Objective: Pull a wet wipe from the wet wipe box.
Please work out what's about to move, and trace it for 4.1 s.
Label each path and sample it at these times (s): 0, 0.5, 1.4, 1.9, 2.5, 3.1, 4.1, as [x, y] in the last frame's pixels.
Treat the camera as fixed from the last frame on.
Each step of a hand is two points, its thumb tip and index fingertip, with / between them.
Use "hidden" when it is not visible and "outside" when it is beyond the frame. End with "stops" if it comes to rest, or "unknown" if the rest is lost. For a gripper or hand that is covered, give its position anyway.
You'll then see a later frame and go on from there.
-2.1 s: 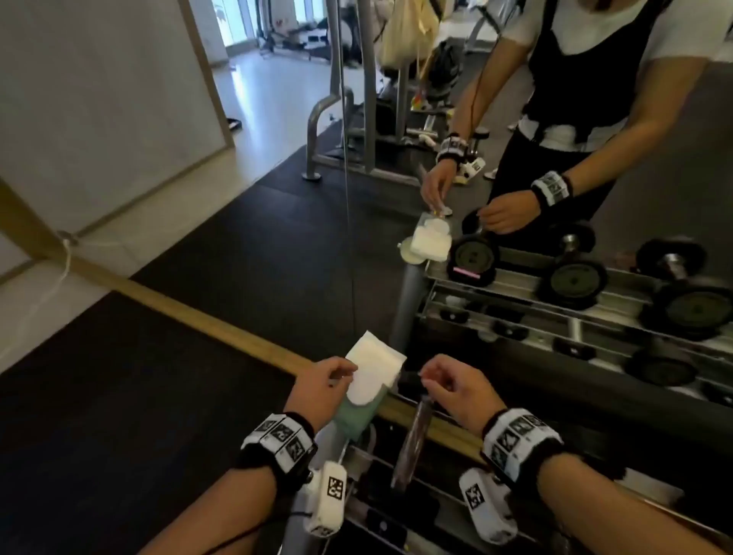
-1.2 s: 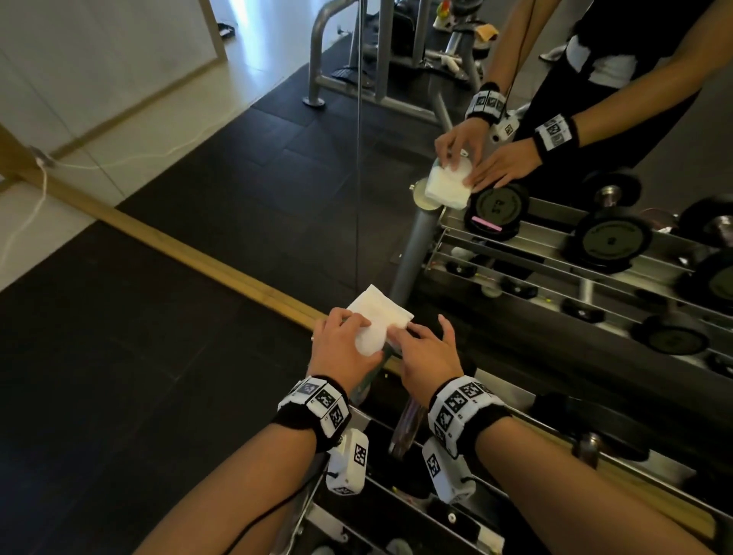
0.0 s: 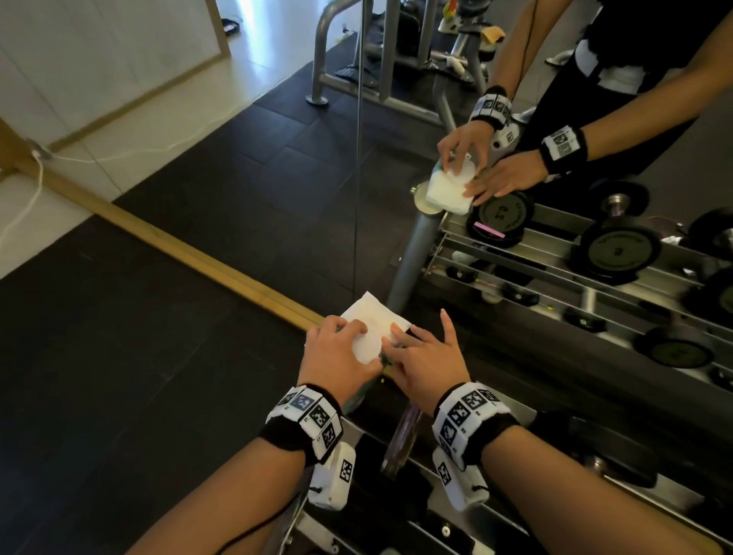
green wet wipe pack with white flip lid: [366, 356] [367, 353] [348, 366] [350, 366] [349, 364] [346, 366] [359, 364]
white wet wipe: hidden hidden hidden hidden [368, 350] hidden [383, 357]
left hand: [379, 360]/[364, 329] [381, 355]/[365, 328] [364, 393]/[333, 326] [363, 388]/[337, 325] [358, 386]/[339, 326] [360, 388]/[339, 326] [366, 399]/[351, 331]
right hand: [388, 362]/[379, 339] [389, 364]/[378, 342] [360, 354]/[343, 340] [360, 351]/[354, 346] [365, 357]/[364, 351] [357, 357]/[364, 358] [392, 356]/[393, 355]

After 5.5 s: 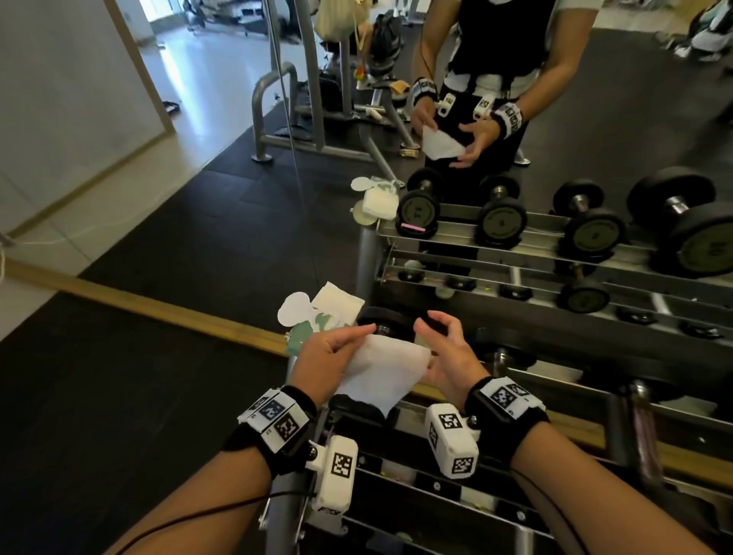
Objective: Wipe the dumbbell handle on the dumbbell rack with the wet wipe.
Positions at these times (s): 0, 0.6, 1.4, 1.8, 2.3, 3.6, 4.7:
white wet wipe: [381, 371] [386, 366] [398, 387] [410, 362] [384, 330] [385, 368] [362, 384]
left hand: [359, 341]/[372, 322] [363, 356]/[362, 350] [379, 358]/[365, 337] [360, 377]/[360, 368] [363, 401]/[346, 378] [362, 403]/[348, 384] [363, 401]/[349, 386]
right hand: [412, 329]/[428, 314] [415, 367]/[393, 340] [396, 383]/[406, 375] [399, 359]/[397, 349] [396, 334]/[374, 324] [388, 361]/[369, 357] [360, 384]/[353, 385]

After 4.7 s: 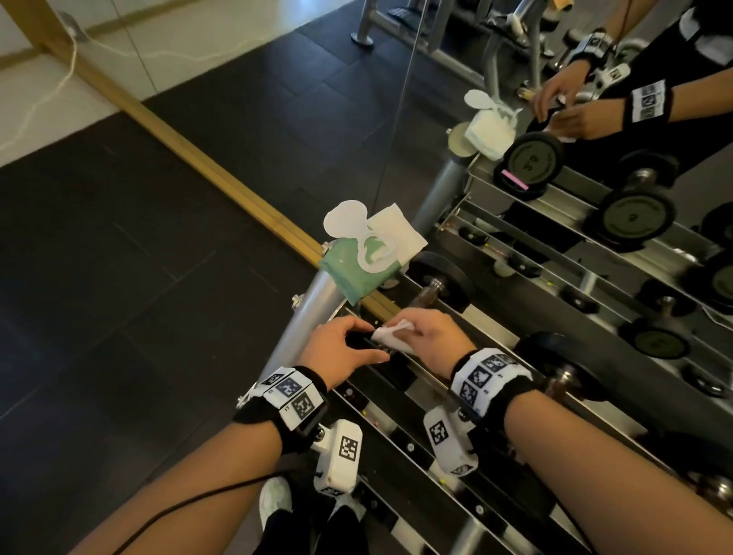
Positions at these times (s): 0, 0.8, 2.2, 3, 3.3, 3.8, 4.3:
white wet wipe: [393, 336] [422, 310] [413, 287] [460, 328] [430, 324] [432, 349] [421, 333]
right hand: [391, 336]/[382, 333] [418, 301]/[426, 294] [426, 288]/[412, 282] [472, 317]/[463, 315] [430, 320]/[426, 301] [434, 337]/[426, 324] [411, 346]/[402, 330]

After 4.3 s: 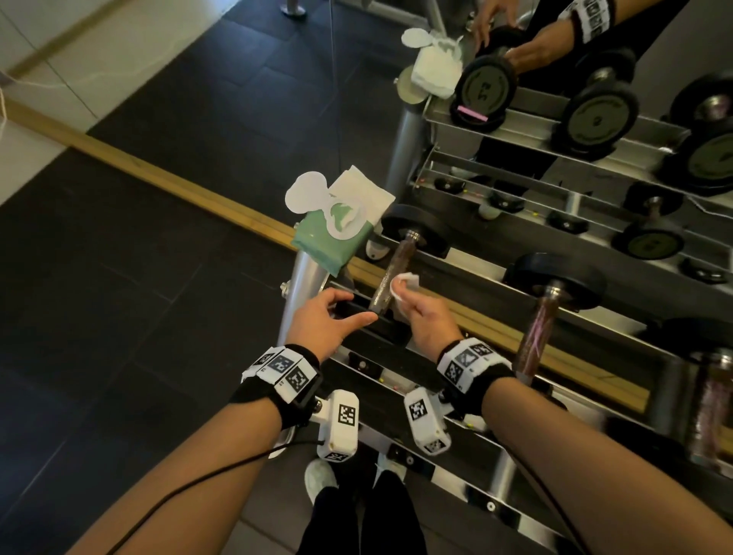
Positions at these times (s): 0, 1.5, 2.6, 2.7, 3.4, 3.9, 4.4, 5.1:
white wet wipe: [404, 286] [401, 302] [414, 247] [402, 248] [398, 279] [383, 284] [365, 247] [380, 271]
left hand: [373, 317]/[356, 297] [372, 317]/[357, 299] [373, 318]/[357, 298] [373, 317]/[357, 299] [349, 254]/[361, 250] [362, 259]/[377, 266] [362, 235]/[370, 229] [392, 266]/[400, 279]
right hand: [398, 301]/[387, 288] [404, 299]/[387, 286] [424, 254]/[405, 241] [408, 277]/[386, 252] [420, 270]/[407, 264] [401, 273]/[403, 264] [403, 306]/[409, 273] [386, 345]/[382, 314]

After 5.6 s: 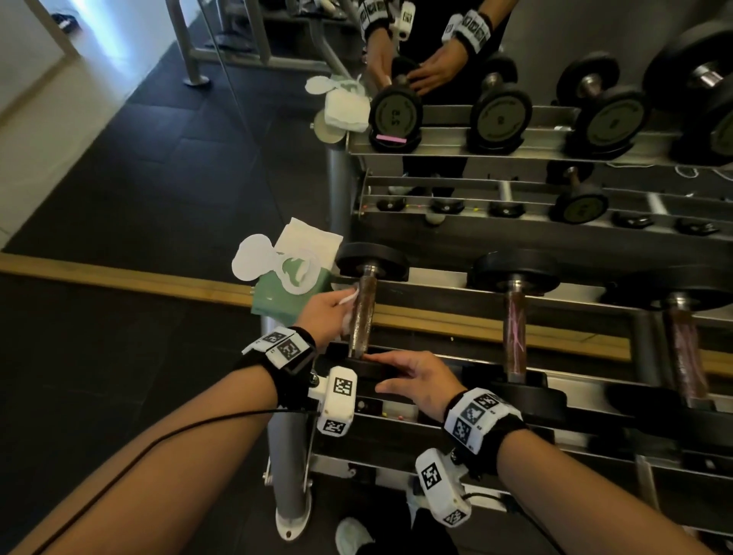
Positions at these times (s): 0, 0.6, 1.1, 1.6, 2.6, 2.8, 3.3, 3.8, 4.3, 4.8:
white wet wipe: [349, 307] [340, 307] [340, 335] [360, 308] [358, 324] [347, 346] [396, 350] [462, 356] [482, 333] [491, 312]
left hand: [359, 296]/[371, 295] [338, 295]/[350, 287] [342, 328]/[360, 326] [352, 331]/[375, 318] [337, 339]/[364, 330] [330, 349]/[353, 350] [378, 325]/[391, 335] [448, 341]/[443, 345] [484, 328]/[471, 324] [493, 305]/[490, 292]
right hand: [377, 389]/[364, 356] [380, 390]/[365, 357] [379, 390]/[365, 359] [378, 391]/[364, 359] [377, 388]/[364, 358] [377, 388]/[361, 360] [504, 388]/[494, 374] [541, 411]/[534, 388] stops

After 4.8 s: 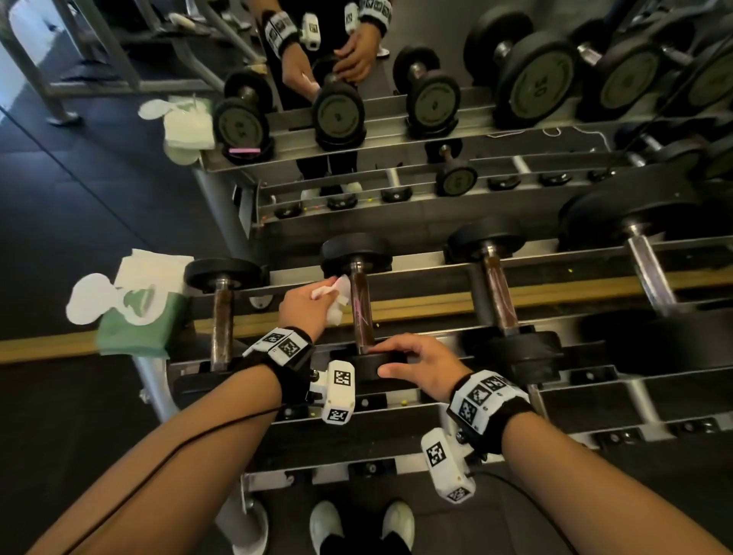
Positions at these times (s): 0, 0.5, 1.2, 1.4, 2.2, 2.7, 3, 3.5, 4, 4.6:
white wet wipe: [337, 296] [352, 326] [353, 321] [339, 337] [361, 333] [355, 288] [361, 324] [342, 279] [352, 323] [312, 307]
left hand: [334, 290]/[334, 278] [358, 330]/[361, 335] [352, 333]/[364, 319] [349, 328]/[357, 334] [346, 353]/[375, 337] [345, 303]/[372, 280] [342, 341]/[378, 322] [340, 282]/[350, 263] [354, 336]/[372, 325] [311, 284]/[314, 291]
right hand: [377, 372]/[369, 354] [377, 372]/[369, 352] [379, 370]/[370, 352] [379, 370]/[371, 352] [383, 373]/[389, 349] stops

